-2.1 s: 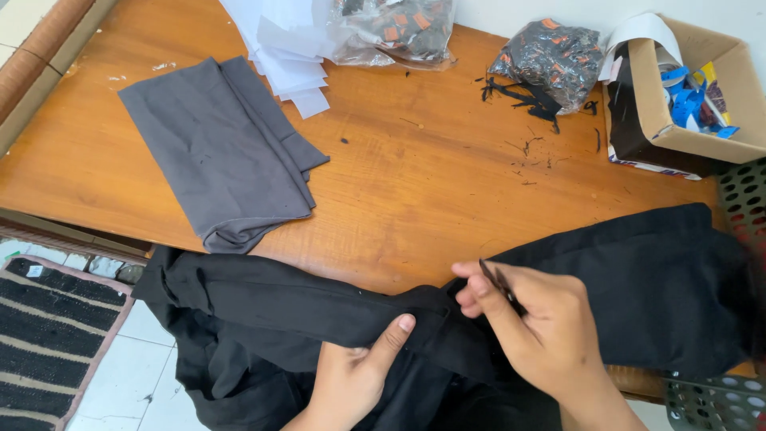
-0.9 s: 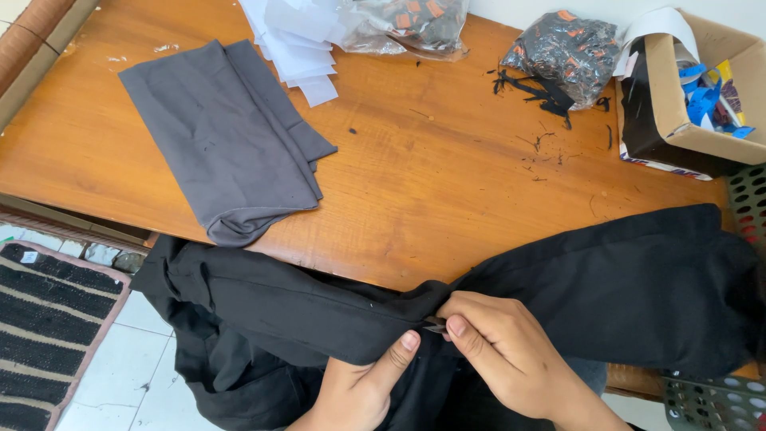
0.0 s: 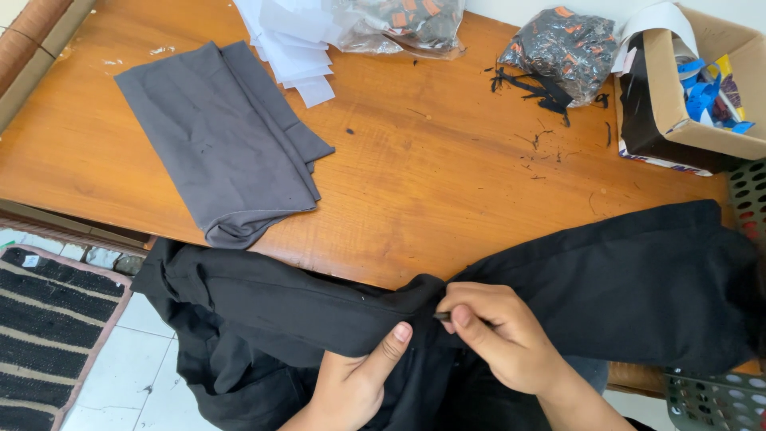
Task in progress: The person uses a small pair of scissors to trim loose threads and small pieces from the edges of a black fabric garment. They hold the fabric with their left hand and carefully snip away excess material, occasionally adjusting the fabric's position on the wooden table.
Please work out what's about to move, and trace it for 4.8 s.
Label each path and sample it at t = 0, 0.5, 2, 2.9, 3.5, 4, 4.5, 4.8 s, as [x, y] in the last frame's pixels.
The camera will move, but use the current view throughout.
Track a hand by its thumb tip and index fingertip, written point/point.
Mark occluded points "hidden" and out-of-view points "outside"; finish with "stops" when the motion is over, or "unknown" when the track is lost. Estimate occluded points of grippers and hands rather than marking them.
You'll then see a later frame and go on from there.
small black thread scissors: [446, 316] [463, 312] [481, 273] [424, 289] [423, 294] [456, 256] [518, 221] [427, 242]
black fabric garment: [371, 326] [374, 318] [383, 305] [377, 305] [377, 307] [377, 306] [382, 297] [395, 293]
left hand: [407, 327]/[416, 287] [408, 320]/[424, 285] [425, 315]/[402, 294] [423, 309]/[412, 284] [423, 313]/[410, 286] [422, 308]/[412, 301] [428, 297]/[421, 281] [453, 300]/[431, 259]
right hand: [457, 305]/[453, 337] [428, 295]/[422, 295] [491, 274]/[461, 278] [423, 255]/[462, 286] [419, 256]/[452, 288] [436, 293]/[433, 271] [492, 211]/[462, 234] [383, 268]/[384, 257]

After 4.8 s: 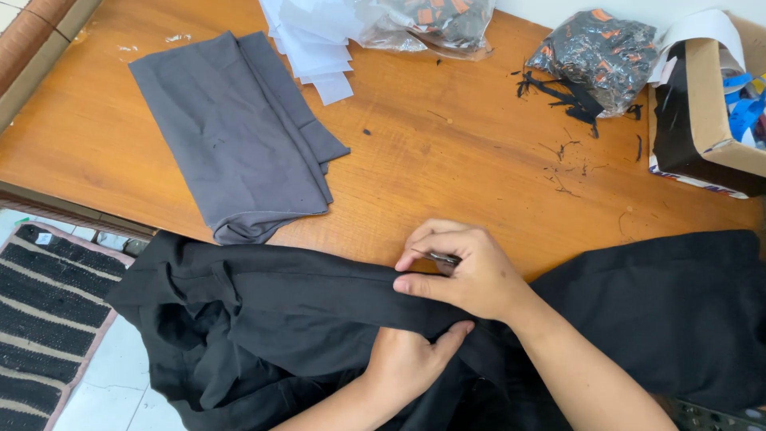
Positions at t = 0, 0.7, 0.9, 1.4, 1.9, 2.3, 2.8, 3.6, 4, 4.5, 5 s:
small black thread scissors: [444, 260] [452, 268] [487, 224] [554, 192] [490, 235] [763, 289] [479, 227] [487, 242] [484, 264] [539, 210] [478, 243]
black fabric garment: [407, 311] [419, 298] [422, 298] [427, 300] [412, 289] [412, 290] [409, 280] [406, 293] [412, 293] [406, 293] [410, 286]
left hand: [468, 322]/[447, 277] [473, 317]/[452, 272] [475, 319]/[462, 305] [480, 322]/[462, 281] [448, 296]/[416, 323] [450, 297]/[402, 334] [448, 274]/[444, 272] [451, 288]/[462, 272] [460, 279]/[472, 265] [443, 293]/[454, 281] [450, 278]/[458, 259]
right hand: [397, 285]/[399, 273] [435, 266]/[431, 273] [461, 217]/[460, 246] [564, 199]/[527, 230] [455, 251]/[462, 248] [648, 325]/[688, 305] [445, 243]/[433, 245] [446, 264]/[444, 262] [443, 257]/[441, 267] [508, 217]/[508, 243] [438, 259]/[437, 258]

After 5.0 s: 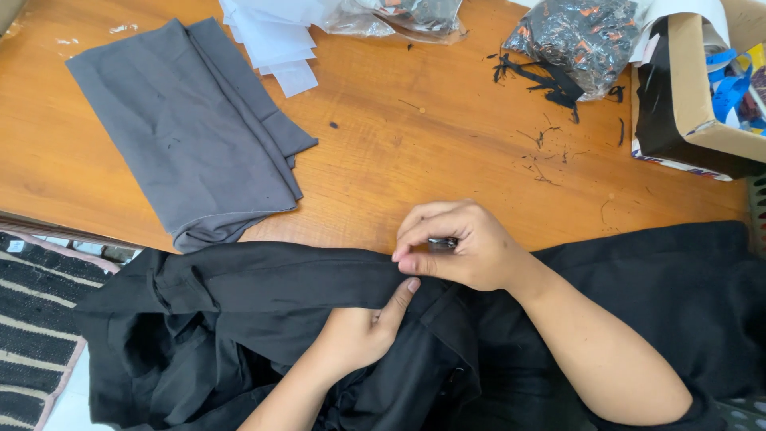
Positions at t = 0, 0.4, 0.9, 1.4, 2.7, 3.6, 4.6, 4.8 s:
small black thread scissors: [443, 242] [477, 209] [472, 214] [474, 224] [470, 276] [467, 274] [458, 262] [454, 274]
black fabric garment: [373, 290] [373, 284] [395, 294] [389, 274] [389, 271] [390, 270] [391, 281] [389, 286]
left hand: [415, 280]/[425, 259] [403, 278]/[408, 288] [383, 265]/[378, 310] [412, 296]/[344, 318] [427, 306]/[428, 305] [424, 298]/[426, 309] [426, 315]/[387, 326] [452, 351]/[406, 319]
right hand: [400, 261]/[400, 259] [442, 210]/[443, 238] [435, 238]/[448, 247] [439, 259]/[452, 249] [440, 293]/[452, 299] [439, 289]/[439, 288] [433, 279]/[430, 275] [427, 277]/[433, 281]

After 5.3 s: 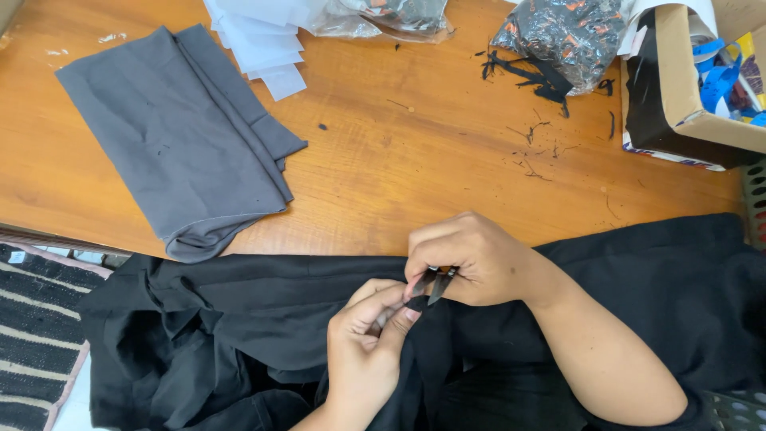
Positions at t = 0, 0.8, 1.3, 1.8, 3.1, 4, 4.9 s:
small black thread scissors: [437, 278] [413, 240] [418, 242] [424, 262] [413, 272] [406, 270] [406, 268]
black fabric garment: [347, 287] [334, 287] [328, 289] [314, 290] stops
left hand: [417, 307]/[420, 294] [398, 291]/[395, 262] [410, 295]/[400, 268] [409, 296]/[403, 269] [409, 293]/[401, 263] [409, 289]/[401, 264] [407, 281]/[405, 268]
right hand: [404, 292]/[415, 290] [388, 249]/[387, 246] [393, 243]/[383, 252] [426, 233]/[443, 254] [415, 231]/[451, 262] [413, 228]/[451, 265] [408, 228]/[452, 264]

